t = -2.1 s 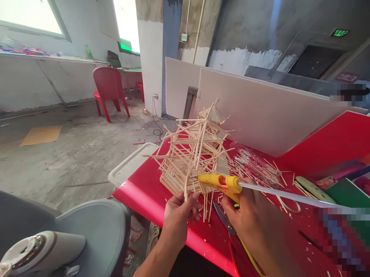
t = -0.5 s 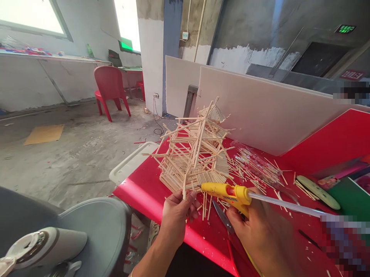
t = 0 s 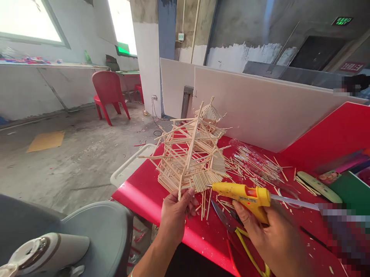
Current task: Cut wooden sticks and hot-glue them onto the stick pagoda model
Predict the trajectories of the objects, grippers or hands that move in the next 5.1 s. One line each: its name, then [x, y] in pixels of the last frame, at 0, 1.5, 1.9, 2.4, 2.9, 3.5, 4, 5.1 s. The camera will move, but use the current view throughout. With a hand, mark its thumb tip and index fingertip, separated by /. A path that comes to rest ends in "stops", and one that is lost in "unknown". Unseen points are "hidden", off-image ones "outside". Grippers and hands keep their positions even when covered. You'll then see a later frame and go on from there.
yellow hot glue gun: [246, 197] [259, 212] [255, 209] [280, 205] [303, 225] [301, 229] stops
scissors with red and yellow handles: [234, 232] [234, 232] [234, 232] [234, 232] [234, 232] [231, 228] [240, 231] [242, 217]
long wooden stick: hidden [217, 195] [217, 195] [217, 195] [217, 195] [217, 195] [217, 195] [288, 222]
short wooden stick: [193, 188] [193, 182] [193, 180] hidden hidden hidden hidden hidden
left hand: [195, 188]/[192, 198] [195, 180]/[193, 191] [195, 180]/[192, 190] [200, 200]/[204, 214] [211, 210]/[207, 213] [211, 205]/[207, 209] [209, 205]/[205, 210] [258, 260]/[253, 236]
right hand: [238, 208]/[244, 198] [256, 224]/[255, 212] [255, 221]/[250, 209] [278, 215]/[276, 215] [305, 231]/[306, 240] [249, 247]/[238, 227] [255, 257]/[247, 230] [310, 243]/[300, 238]

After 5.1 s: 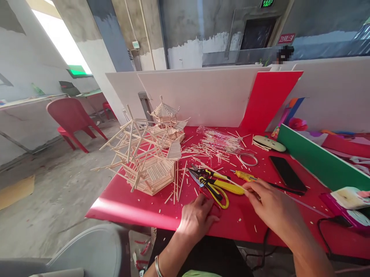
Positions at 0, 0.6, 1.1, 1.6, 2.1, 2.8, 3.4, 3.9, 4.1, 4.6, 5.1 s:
black and yellow wire-stripper pliers: [209, 178] [209, 178] [209, 178] [209, 178] [209, 178] [209, 178] [209, 178] [209, 178] [203, 175] [230, 193] [208, 204]
long wooden stick: [228, 181] [165, 223] [158, 224] [159, 221] [159, 219] [161, 217] [160, 216] [172, 220] [179, 219] [184, 210] [183, 210]
left hand: [219, 220]/[216, 204] [156, 200]/[164, 197] [149, 190]/[156, 190] [149, 187]/[155, 191] [150, 185]/[152, 190] [151, 185]/[155, 187] [151, 185]/[154, 188] [171, 200]/[173, 200] [181, 197]/[184, 198] [188, 190]/[188, 193] [190, 192]/[192, 197]
right hand: [248, 191]/[244, 190] [168, 242]/[176, 254] [166, 224]/[170, 237] [164, 223]/[167, 235] [158, 223]/[170, 238] [159, 222]/[171, 234] [160, 219]/[169, 235] [203, 188]/[210, 172] [204, 189]/[209, 170] [233, 197]/[217, 199] [224, 223]/[211, 189]

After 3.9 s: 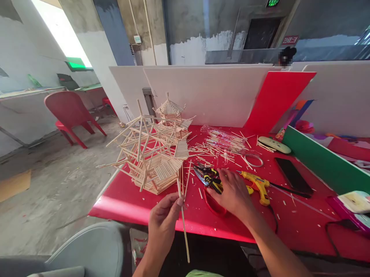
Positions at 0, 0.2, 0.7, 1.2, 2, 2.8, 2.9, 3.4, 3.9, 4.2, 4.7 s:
black and yellow wire-stripper pliers: [210, 176] [209, 175] [240, 194] [217, 204] [217, 203] [218, 208] [218, 209] [222, 209] [223, 218] [224, 205] [227, 201]
long wooden stick: [184, 222] [191, 219] [195, 212] [194, 212] [198, 199] [196, 210] [196, 210] [191, 203] [192, 207] [187, 215] [193, 191]
left hand: [183, 200]/[183, 200] [192, 198]/[194, 198] [199, 190]/[198, 193] [201, 192]/[202, 197] [206, 195]/[204, 198] [206, 198]/[205, 207] [206, 199]/[206, 208] [200, 194]/[197, 205] [200, 199]/[198, 212] [198, 186]/[197, 191] [191, 182]/[192, 188]
right hand: [210, 188]/[217, 172] [210, 189]/[215, 169] [244, 199]/[225, 199] [235, 225]/[219, 190] [236, 226]/[219, 191] [236, 229]/[217, 193] [236, 230]/[217, 194] [238, 236]/[218, 201] [239, 255]/[213, 227] [235, 228]/[218, 199] [239, 216]/[228, 188]

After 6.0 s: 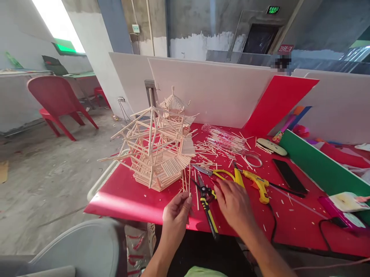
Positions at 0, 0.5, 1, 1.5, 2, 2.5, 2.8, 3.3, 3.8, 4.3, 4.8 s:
scissors with red and yellow handles: [217, 175] [218, 178] [249, 183] [230, 195] [221, 213] [220, 217] [220, 219] [215, 180] [211, 176] stops
yellow utility knife: [238, 177] [226, 182] stops
short cut wooden stick piece: [188, 197] [191, 197] [197, 194] [198, 194] [193, 194] [192, 196] [192, 196] [194, 195] [181, 196] [161, 179] [162, 175]
left hand: [193, 197]/[192, 198] [196, 200]/[191, 197] [201, 197]/[198, 196] [202, 197]/[199, 197] [201, 197]/[202, 200] [198, 200]/[202, 204] [199, 203]/[203, 203] [198, 198]/[195, 197] [181, 196]/[180, 197] [160, 177]/[160, 186] [161, 168]/[158, 180]
right hand: [216, 190]/[216, 180] [218, 186]/[218, 170] [241, 187]/[247, 174] [225, 200]/[227, 183] [214, 222]/[210, 199] [213, 225]/[208, 203] [211, 224]/[209, 203] [213, 182]/[217, 174] [186, 198]/[181, 197] [167, 182]/[161, 178] [167, 182]/[160, 176]

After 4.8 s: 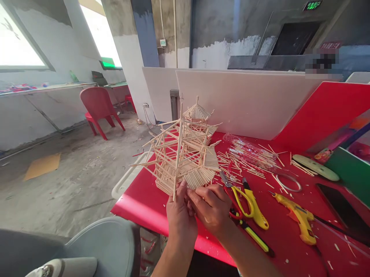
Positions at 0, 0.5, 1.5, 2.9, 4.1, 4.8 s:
yellow hot glue gun: [298, 212] [298, 212] [298, 212] [298, 212] hidden [212, 171]
short cut wooden stick piece: [187, 189] [188, 187] [190, 192] [198, 209] [203, 204] [185, 191]
left hand: [187, 181]/[182, 192] [189, 180]/[181, 188] [193, 178]/[182, 184] [199, 215]/[188, 203] [208, 206]/[201, 205] [188, 191]/[185, 194]
right hand: [192, 196]/[186, 190] [193, 196]/[187, 190] [213, 202]/[208, 198] [208, 209]/[202, 209] unknown

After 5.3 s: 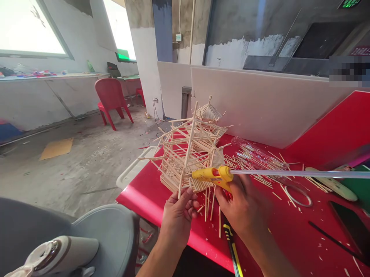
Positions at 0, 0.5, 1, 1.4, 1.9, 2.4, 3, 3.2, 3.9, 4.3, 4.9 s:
yellow hot glue gun: [216, 176] [216, 177] [222, 184] [222, 188] [238, 192] [245, 196] [270, 194] [284, 204] [296, 217] stops
short cut wooden stick piece: [191, 189] [192, 191] [189, 194] [192, 193] [196, 192] [193, 188] [190, 182] [190, 182] [191, 181] [191, 181] hidden
left hand: [194, 189]/[189, 191] [195, 195]/[189, 192] [192, 198]/[189, 200] [192, 195]/[190, 202] [194, 188]/[191, 196] [195, 185]/[191, 195] [194, 180]/[190, 190] [194, 178]/[190, 187] [195, 179]/[192, 188] [194, 177]/[193, 189] [224, 227]/[224, 235]
right hand: [222, 183]/[224, 175] [222, 183]/[223, 175] [225, 189]/[230, 183] [227, 193]/[229, 184] [234, 200]/[241, 192] [241, 203]/[248, 196] [262, 200]/[266, 201] [284, 211]/[283, 219] [215, 201]/[207, 193] [210, 204]/[203, 196] [250, 222]/[244, 212]

